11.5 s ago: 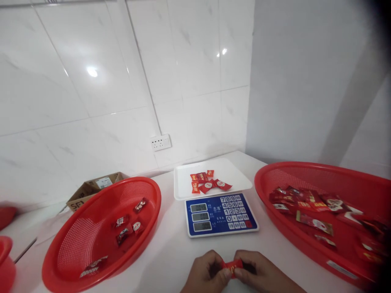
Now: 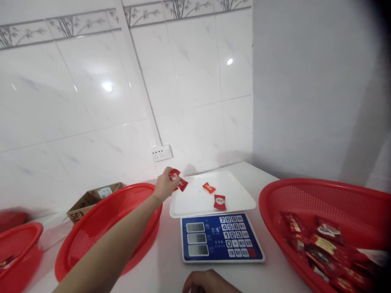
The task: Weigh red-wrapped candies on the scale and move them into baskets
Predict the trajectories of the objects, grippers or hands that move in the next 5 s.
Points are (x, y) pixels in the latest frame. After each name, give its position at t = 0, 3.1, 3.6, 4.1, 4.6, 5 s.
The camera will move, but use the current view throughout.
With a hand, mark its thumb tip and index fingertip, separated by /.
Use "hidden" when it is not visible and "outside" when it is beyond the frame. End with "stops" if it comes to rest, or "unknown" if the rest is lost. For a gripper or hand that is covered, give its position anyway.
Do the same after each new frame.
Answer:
bunch of red candies: (178, 179) hidden hidden (128, 231) stops
red and black candy: hidden hidden hidden (227, 193) (191, 196) (191, 196)
red candy with gold ends: hidden hidden hidden hidden (210, 187) (204, 204)
orange-red candy with gold lettering: hidden (340, 224) (340, 219) (235, 184) (213, 179) (219, 175)
right hand: outside (344, 241)/(328, 226) (331, 231)/(314, 213) (229, 195)/(220, 181) (207, 188)/(209, 187) (212, 176)/(218, 182)

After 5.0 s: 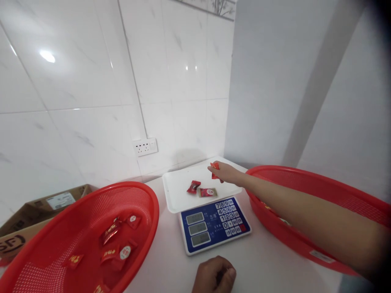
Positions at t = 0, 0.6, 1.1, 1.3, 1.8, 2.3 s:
orange-red candy with gold lettering: (215, 166) (214, 189) (231, 253) (227, 253) (217, 199) (199, 180)
small red candy: (215, 176) (219, 203) (245, 271) (244, 268) (229, 205) (214, 176)
left hand: (234, 268)/(235, 277) (218, 251)/(221, 250) (225, 255)/(221, 262) (229, 261)/(223, 258) (224, 254)/(221, 261) (229, 260)/(226, 268)
right hand: (208, 167)/(214, 173) (206, 197)/(221, 202) (231, 267)/(234, 268) (228, 254)/(239, 269) (218, 197)/(224, 207) (213, 181)/(207, 171)

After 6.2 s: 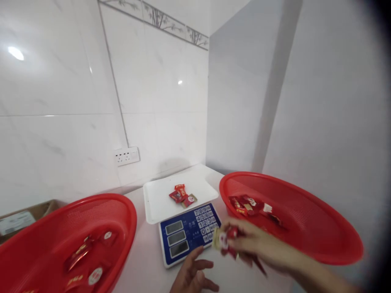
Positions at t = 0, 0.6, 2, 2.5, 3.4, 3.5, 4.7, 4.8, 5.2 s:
gold and red candy with white circle: (221, 239) (194, 266) (188, 272) (185, 270) (188, 275) (188, 275) (195, 283) (193, 280) (192, 281)
red candy with white lettering: (233, 234) (214, 258) (206, 271) (203, 267) (209, 279) (209, 279) (214, 286) (213, 281) (206, 279)
flat red candy with white label: (256, 261) (228, 291) outside outside outside outside (217, 260) (215, 262) (220, 281)
right hand: (224, 237)/(224, 234) (208, 253)/(208, 263) (208, 266)/(212, 277) (215, 255)/(209, 251) (213, 269)/(217, 282) (212, 269)/(217, 284) (221, 255)/(223, 248) (220, 252)/(222, 249) (217, 264)/(215, 266)

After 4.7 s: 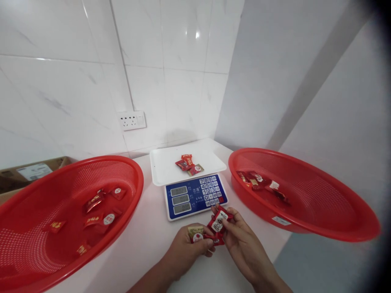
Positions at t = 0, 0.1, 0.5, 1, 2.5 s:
gold and red candy with white circle: (196, 235) (194, 232) (194, 233) (183, 221) (194, 230)
red candy with white lettering: (214, 239) (213, 236) (207, 233) (199, 217) (206, 229)
flat red candy with white label: (219, 221) (217, 222) (219, 236) (214, 196) (202, 157)
left hand: (216, 241)/(214, 237) (213, 235)/(211, 234) (210, 234)/(208, 233) (198, 217)/(196, 218) (209, 232)/(203, 228)
right hand: (224, 217)/(226, 212) (224, 215)/(225, 213) (219, 224)/(215, 225) (216, 191)/(217, 197) (204, 224)/(210, 238)

